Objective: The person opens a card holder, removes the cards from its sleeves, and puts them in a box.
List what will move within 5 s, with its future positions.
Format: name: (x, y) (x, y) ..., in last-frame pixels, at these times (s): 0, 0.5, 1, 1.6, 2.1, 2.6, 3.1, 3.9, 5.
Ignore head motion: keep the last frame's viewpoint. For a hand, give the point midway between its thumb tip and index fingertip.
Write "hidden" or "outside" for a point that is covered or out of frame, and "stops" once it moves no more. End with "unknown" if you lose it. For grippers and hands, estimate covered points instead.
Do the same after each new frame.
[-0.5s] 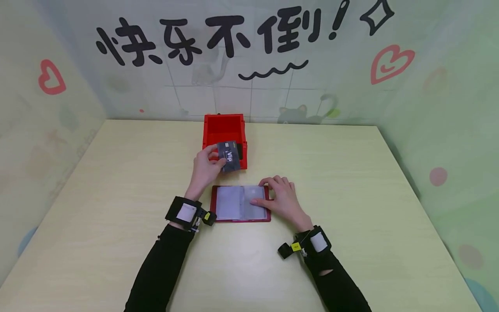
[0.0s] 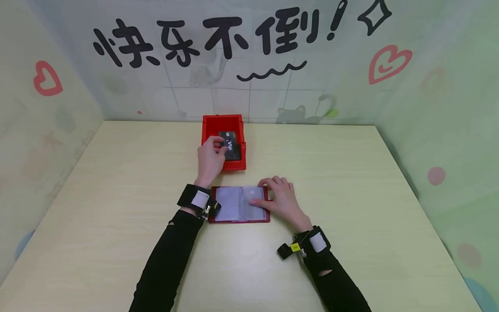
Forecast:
left hand: (223, 144) (229, 153) (233, 161) (239, 189) (236, 194) (235, 188) (229, 194) (228, 190) (239, 190)
right hand: (252, 193) (253, 194) (252, 194) (253, 193) (250, 191) (241, 192) (249, 193) (252, 193) (253, 193)

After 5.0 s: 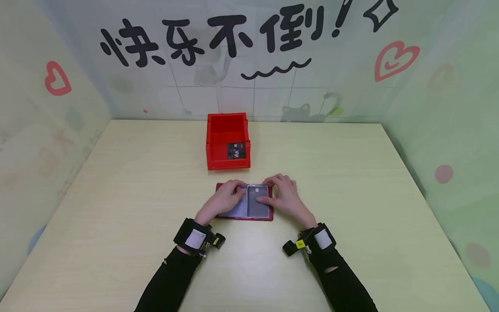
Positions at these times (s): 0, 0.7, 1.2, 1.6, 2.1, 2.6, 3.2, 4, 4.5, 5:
plain black chip card: (258, 201) (256, 206) (257, 205) (254, 205) (250, 202) (238, 198) (234, 179) (233, 144) (237, 149) (238, 151)
left hand: (243, 187) (243, 187) (243, 190) (242, 191) (242, 193) (233, 185) (227, 166) (226, 140) (234, 151) (236, 159)
right hand: (257, 191) (256, 187) (255, 187) (257, 186) (260, 183) stops

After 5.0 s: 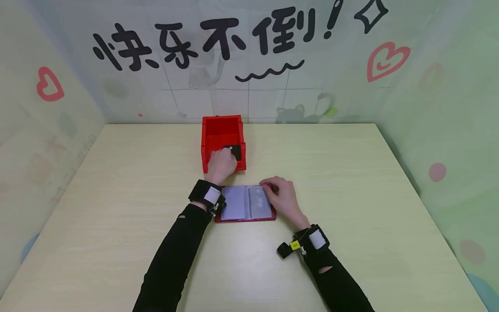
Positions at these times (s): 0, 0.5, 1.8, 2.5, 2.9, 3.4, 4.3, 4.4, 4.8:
left hand: (231, 161) (239, 180) (230, 187) (235, 190) (240, 193) (240, 191) (243, 190) stops
right hand: (259, 184) (259, 183) (251, 191) stops

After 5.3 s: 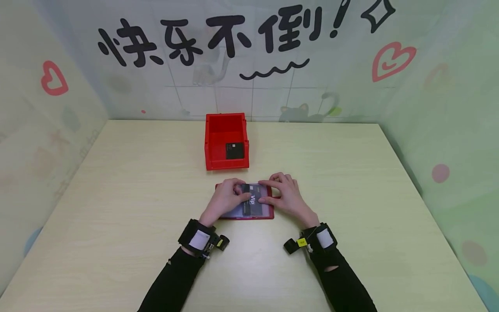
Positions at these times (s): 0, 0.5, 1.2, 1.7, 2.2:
black VIP card: (252, 200) (236, 194) (231, 155) (235, 145) (236, 150)
left hand: (244, 187) (230, 183) (223, 148) (228, 142) (233, 153)

